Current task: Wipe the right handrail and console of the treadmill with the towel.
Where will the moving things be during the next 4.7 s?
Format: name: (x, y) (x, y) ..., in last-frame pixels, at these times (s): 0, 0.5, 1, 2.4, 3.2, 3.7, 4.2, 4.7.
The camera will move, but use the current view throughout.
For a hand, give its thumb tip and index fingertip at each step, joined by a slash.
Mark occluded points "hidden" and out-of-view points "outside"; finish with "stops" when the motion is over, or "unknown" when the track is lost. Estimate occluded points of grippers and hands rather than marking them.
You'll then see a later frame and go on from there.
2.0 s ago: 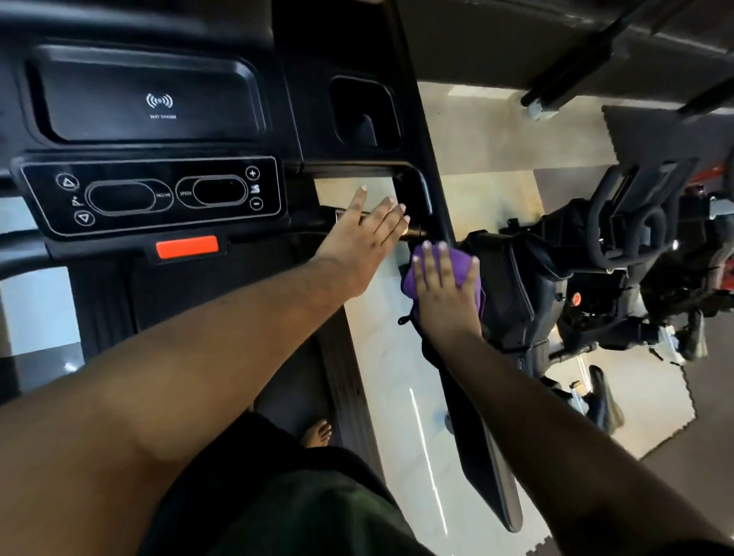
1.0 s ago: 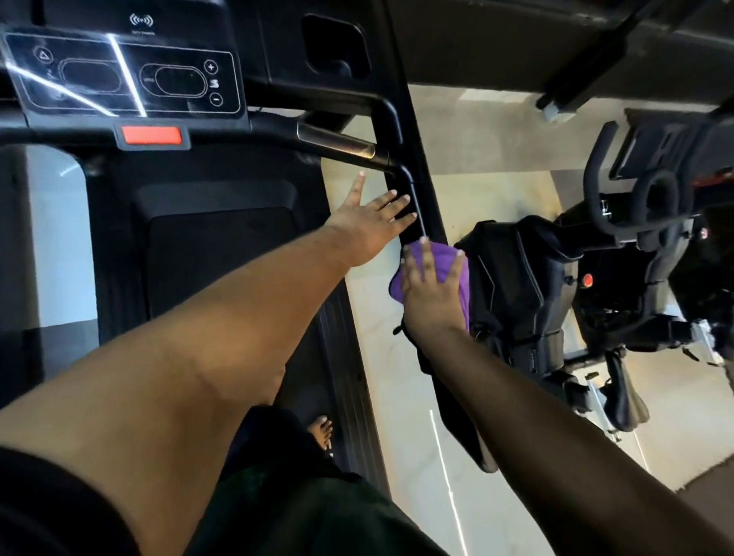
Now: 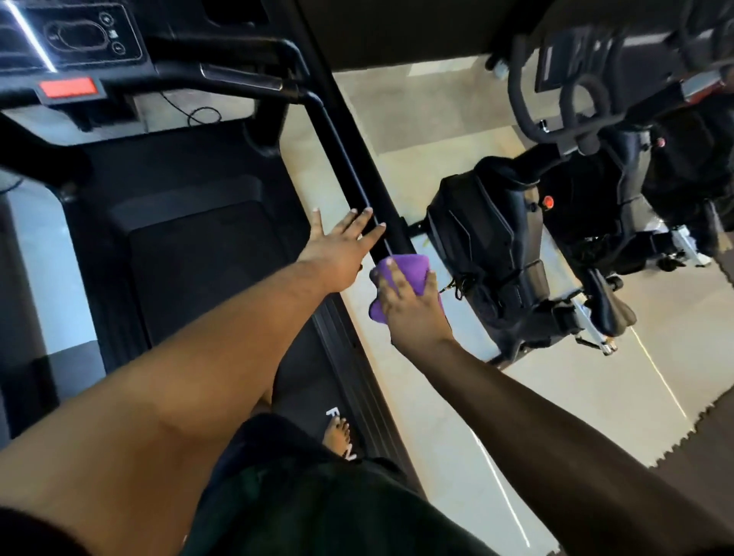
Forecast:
purple towel: (401, 287) (462, 396) outside outside outside (627, 518) (629, 501) (569, 413)
left hand: (351, 261)/(379, 220) (457, 368)/(429, 337) (527, 523)/(539, 521) outside (569, 555)/(561, 539) (642, 520)/(638, 513) (647, 505)/(648, 495) (573, 420)/(565, 414)
right hand: (397, 319)/(382, 279) (451, 400)/(448, 358) outside/(559, 512) outside outside/(600, 547) (647, 494)/(645, 481) (640, 473)/(627, 451) (572, 385)/(578, 382)

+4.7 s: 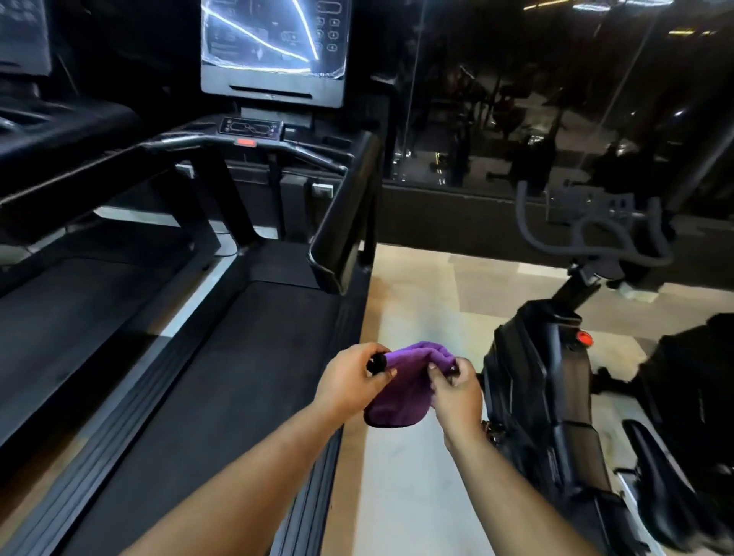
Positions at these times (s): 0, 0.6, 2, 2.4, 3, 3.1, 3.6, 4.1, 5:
purple towel: (407, 384) (332, 239) (338, 236) (337, 239) (343, 234) (345, 215) (341, 210) (342, 222) (340, 218)
left hand: (394, 368)/(389, 359) (310, 245)/(308, 257) (302, 210)/(297, 206) (310, 214)/(301, 203) (322, 212)/(312, 204) (323, 213)/(311, 204) (337, 215)/(316, 202) (337, 207)/(310, 202) (332, 211)/(310, 200)
right hand: (429, 364)/(436, 364) (308, 242)/(315, 224) (316, 255)/(307, 222) (316, 244)/(321, 223) (330, 231)/(335, 215) (334, 211)/(336, 199) (333, 210)/(332, 196) (338, 227)/(340, 211) (334, 214)/(336, 198)

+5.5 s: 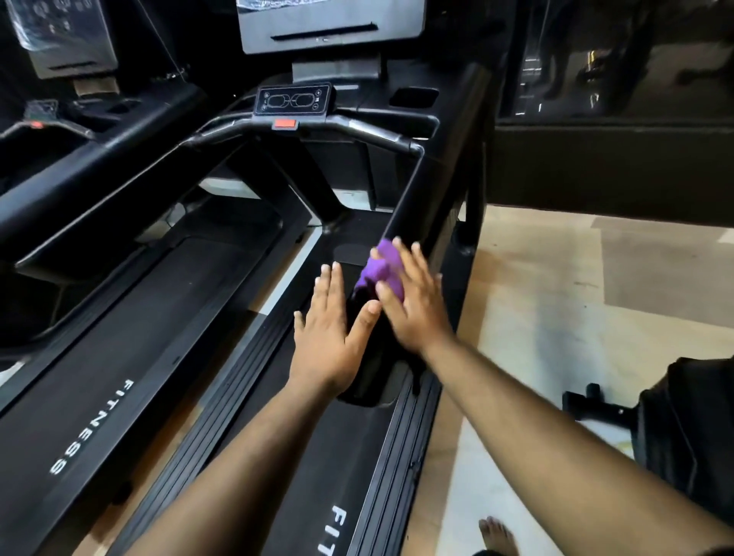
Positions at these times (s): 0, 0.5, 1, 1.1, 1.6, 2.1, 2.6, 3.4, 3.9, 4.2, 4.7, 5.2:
purple towel: (387, 273) (397, 262) (425, 235) (447, 235) (442, 197) (420, 181) (428, 172) (426, 222) (453, 187) (462, 132) (447, 130) (446, 144)
left hand: (370, 303)/(334, 263) (406, 274)/(357, 229) (428, 278)/(374, 232) (429, 279)/(376, 232) (426, 273)/(373, 230) (432, 263)/(381, 213) (439, 249)/(392, 198) (437, 237)/(391, 197) (449, 190)/(410, 156) (455, 182)/(416, 148) (455, 179)/(410, 141) (454, 175)/(407, 141)
right hand: (379, 277)/(386, 237) (381, 268)/(383, 229) (423, 242)/(435, 218) (448, 231)/(449, 234) (437, 193)/(453, 182) (408, 178)/(411, 162) (419, 173)/(423, 153) (416, 234)/(425, 207) (443, 192)/(458, 177) (452, 126)/(464, 118) (420, 132)/(414, 119) (432, 139)/(425, 124)

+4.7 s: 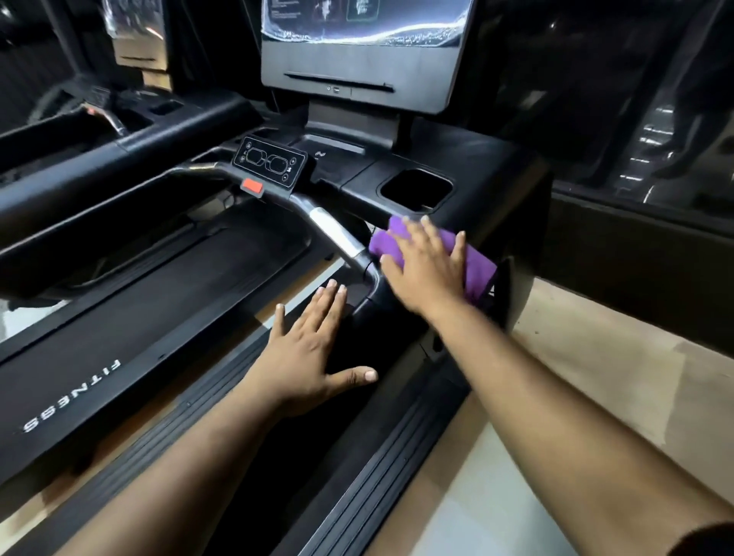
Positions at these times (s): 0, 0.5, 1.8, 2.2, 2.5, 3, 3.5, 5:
purple towel: (432, 257) (405, 292) (472, 189) (471, 200) (458, 210) (456, 213) (445, 204) (454, 206)
left hand: (375, 373)/(343, 283) (371, 369)/(340, 282) (447, 265)/(401, 212) (438, 248)/(384, 204) (440, 248)/(382, 204) (437, 250)/(379, 203) (438, 250)/(376, 202) (434, 245)/(375, 202)
right hand: (387, 254)/(394, 227) (378, 286)/(392, 249) (442, 183)/(448, 161) (448, 205)/(440, 178) (440, 235)/(417, 205) (441, 233)/(423, 213) (423, 227)/(400, 204) (426, 217)/(418, 194)

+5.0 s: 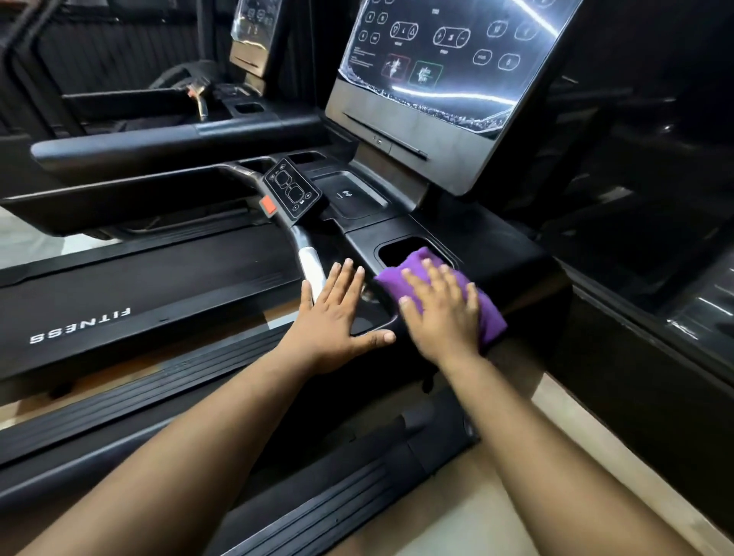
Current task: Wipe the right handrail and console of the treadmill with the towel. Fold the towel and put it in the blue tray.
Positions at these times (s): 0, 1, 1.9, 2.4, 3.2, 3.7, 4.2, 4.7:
purple towel: (439, 296) (320, 432) (136, 471) (26, 514) (265, 484) outside outside hidden
left hand: (392, 333)/(359, 266) (168, 542)/(179, 419) outside/(6, 482) outside outside outside outside unknown
right hand: (404, 298)/(410, 270) (273, 450)/(329, 426) (77, 522)/(94, 450) outside (225, 492)/(283, 479) outside outside unknown

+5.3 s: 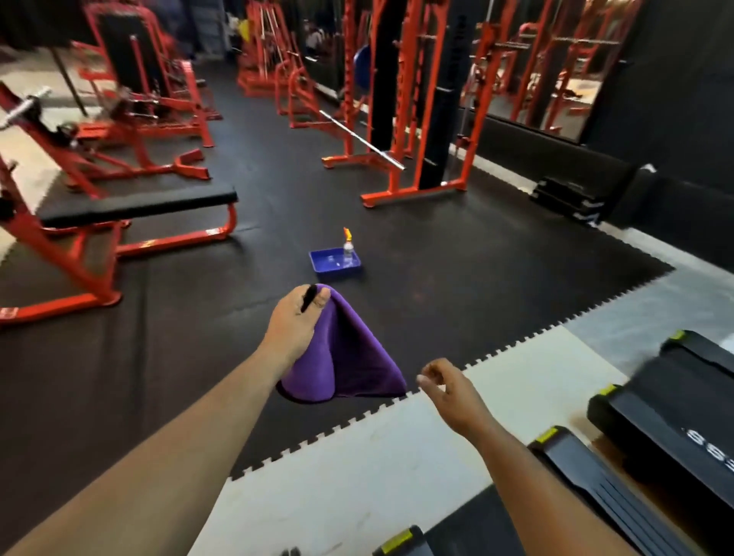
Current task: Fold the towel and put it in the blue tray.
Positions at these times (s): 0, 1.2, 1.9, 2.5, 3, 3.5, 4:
purple towel: (336, 353) (301, 220) (291, 182) (309, 170) (315, 179) (318, 200) (320, 222)
left hand: (328, 288)/(328, 304) (286, 201)/(285, 206) (285, 180)/(286, 181) (306, 164)/(306, 166) (305, 176)/(307, 177) (309, 198)/(310, 200) (313, 224)/(315, 225)
right hand: (419, 379)/(422, 378) (322, 202)/(323, 212) (296, 176)/(296, 179) (319, 170)/(319, 161) (324, 179)/(322, 179) (327, 202)/(325, 202) (330, 225)/(329, 225)

